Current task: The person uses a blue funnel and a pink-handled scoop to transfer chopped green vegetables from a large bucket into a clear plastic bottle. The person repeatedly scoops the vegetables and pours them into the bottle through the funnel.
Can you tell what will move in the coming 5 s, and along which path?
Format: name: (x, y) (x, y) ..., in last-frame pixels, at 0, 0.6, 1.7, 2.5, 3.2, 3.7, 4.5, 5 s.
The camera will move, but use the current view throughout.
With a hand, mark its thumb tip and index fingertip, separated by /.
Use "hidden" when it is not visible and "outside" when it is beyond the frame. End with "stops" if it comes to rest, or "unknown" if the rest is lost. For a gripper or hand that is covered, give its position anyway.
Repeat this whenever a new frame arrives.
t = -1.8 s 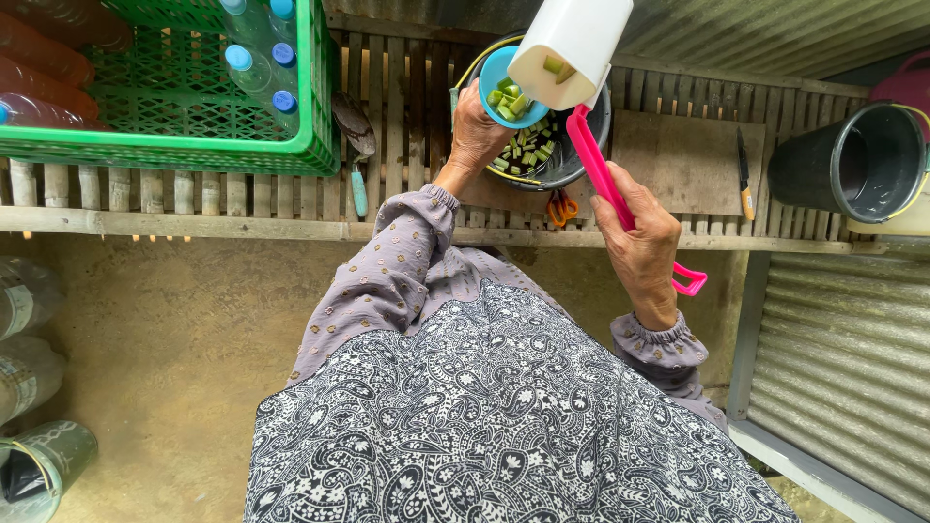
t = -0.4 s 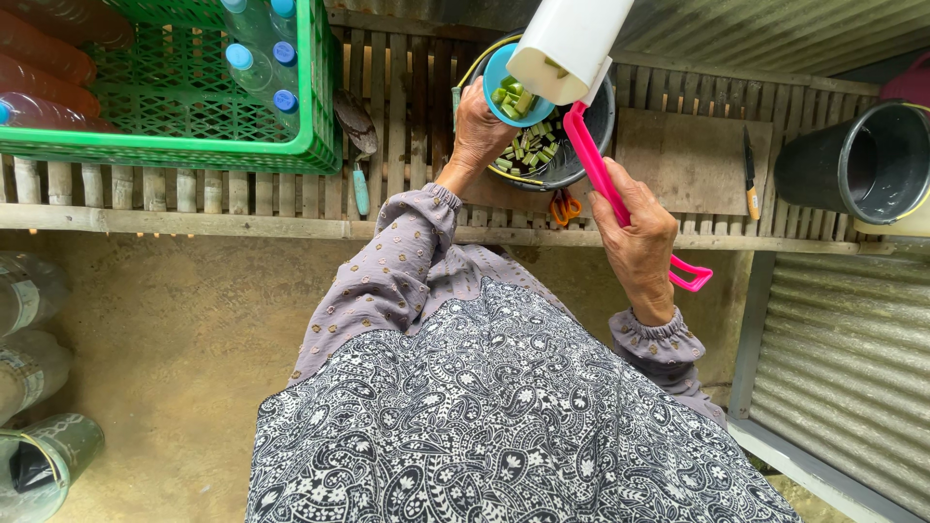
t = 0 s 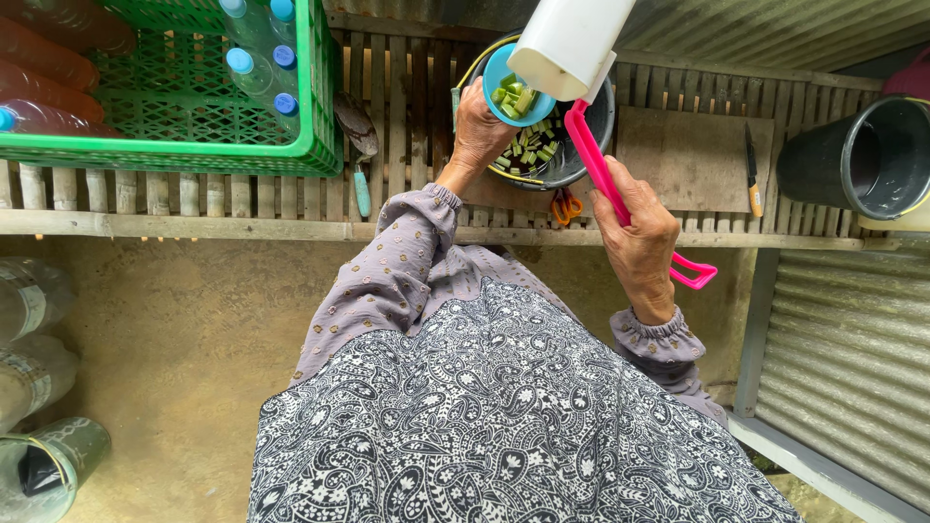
blue plastic funnel: (513, 90) (523, 91) (492, 86) (475, 79) (491, 74) (492, 73) (495, 72) (483, 62)
white scoop with pink handle: (570, 49) (578, 57) (534, 114) (523, 111) (586, 31) (545, 23) stops
left hand: (534, 105)/(520, 98) (540, 110)/(525, 100) (516, 112)/(503, 97) (502, 100)/(487, 88) (508, 90)/(498, 84) (519, 93)/(504, 76) (520, 89)/(505, 75) (515, 81)/(501, 72)
right hand: (595, 194)/(612, 157) (596, 196)/(611, 163) (549, 154)/(552, 161) (540, 141)/(541, 141) (638, 154)/(633, 126) (607, 163)/(611, 128) (597, 163)/(607, 126) (602, 168)/(611, 130)

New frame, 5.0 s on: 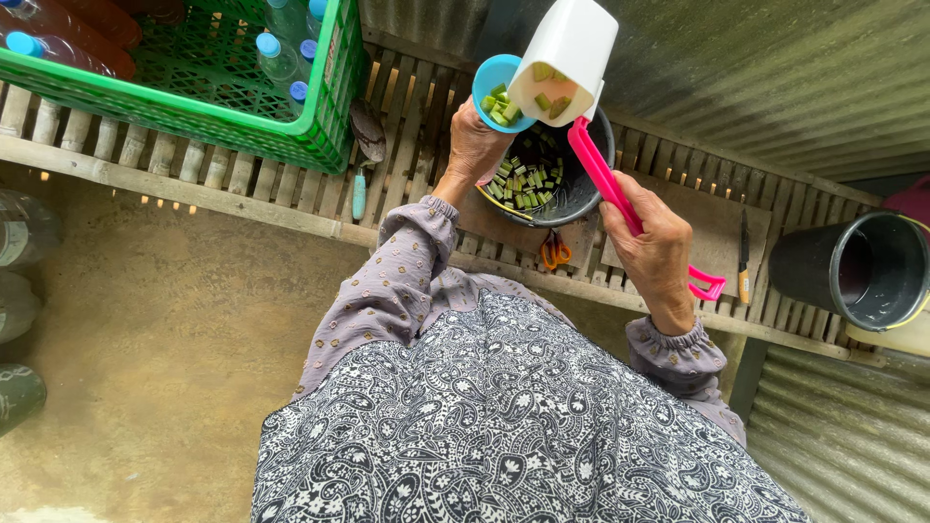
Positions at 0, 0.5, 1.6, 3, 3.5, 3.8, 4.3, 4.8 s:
blue plastic funnel: (503, 94) (514, 107) (509, 104) (517, 112) stops

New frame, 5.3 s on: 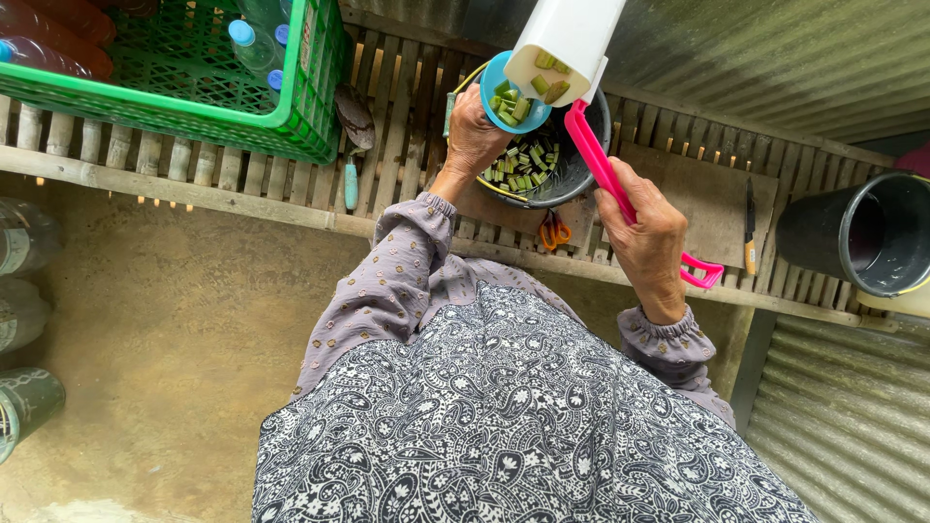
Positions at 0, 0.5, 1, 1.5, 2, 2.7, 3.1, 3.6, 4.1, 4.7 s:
blue plastic funnel: (510, 94) (500, 96) (495, 106) (503, 95) (515, 91) stops
white scoop with pink handle: (564, 54) (582, 72) (528, 127) (541, 127) (609, 63) (572, 43) stops
right hand: (599, 191)/(613, 157) (604, 173)/(609, 150) (530, 163)/(534, 165) (565, 179)/(561, 169) (639, 190)/(642, 159) (613, 187)/(628, 148) (611, 188)/(623, 151) stops

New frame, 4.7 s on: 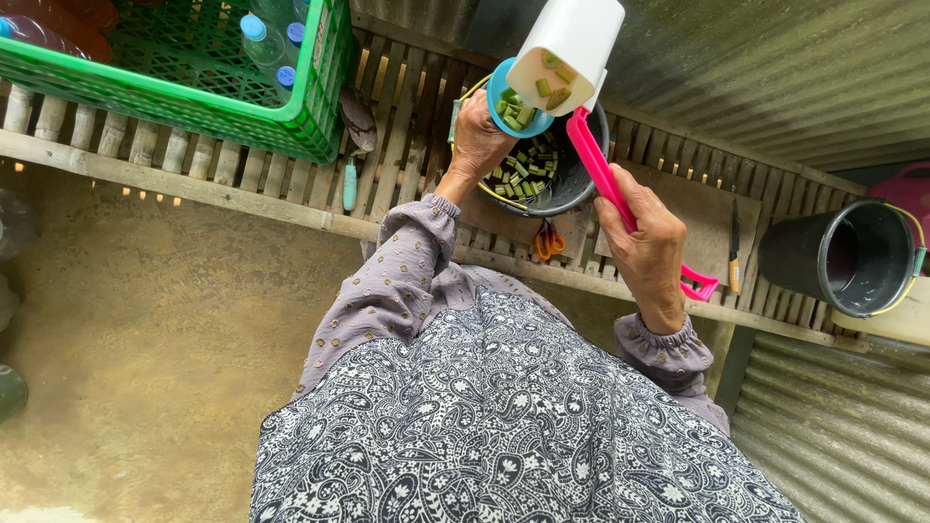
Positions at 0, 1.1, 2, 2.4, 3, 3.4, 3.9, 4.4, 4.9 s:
blue plastic funnel: (516, 102) (515, 103) (514, 103) (515, 104) (514, 101) (515, 103) (504, 99) (479, 111) (484, 105)
white scoop with pink handle: (567, 61) (566, 61) (563, 62) (564, 63) (564, 63) (566, 67) (596, 77) (525, 152) (517, 154)
left hand: (533, 119)/(521, 109) (531, 120)/(520, 110) (533, 120)/(521, 110) (530, 119)/(519, 108) (531, 119)/(520, 110) (532, 121)/(522, 111) (518, 121)/(507, 111) (504, 133)/(494, 125) (507, 130)/(498, 124)
right hand: (598, 200)/(614, 165) (598, 200)/(612, 164) (596, 201)/(610, 165) (597, 201)/(612, 165) (596, 201)/(612, 166) (598, 202)/(613, 167) (620, 191)/(626, 164) (539, 191)/(543, 195) (533, 191)/(535, 196)

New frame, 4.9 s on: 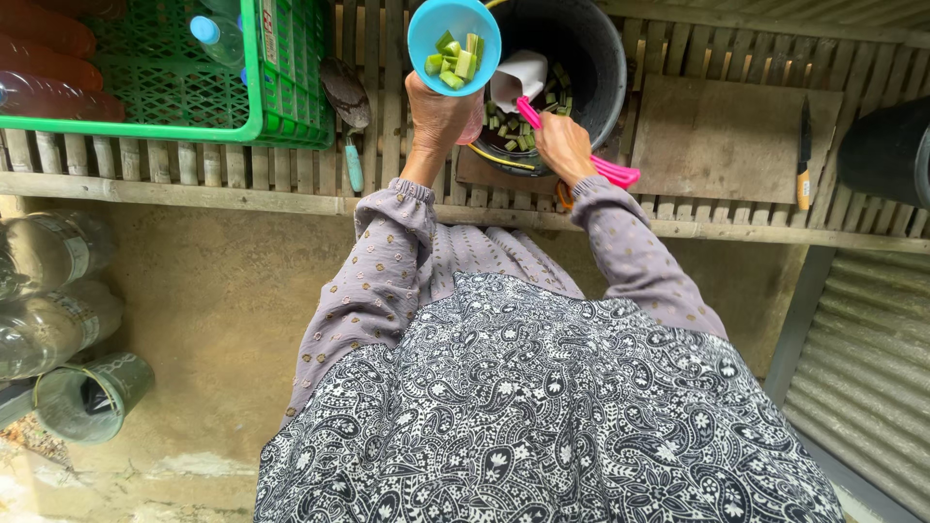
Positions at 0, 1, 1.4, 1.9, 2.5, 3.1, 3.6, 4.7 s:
blue plastic funnel: (453, 44) (488, 37) stops
white scoop with pink handle: (519, 83) outside outside outside outside outside outside outside
left hand: (486, 70)/(474, 63) (508, 55)/(493, 44) stops
right hand: (542, 126)/(545, 130) (609, 159)/(619, 113) (595, 157)/(610, 113) (593, 160)/(608, 115) stops

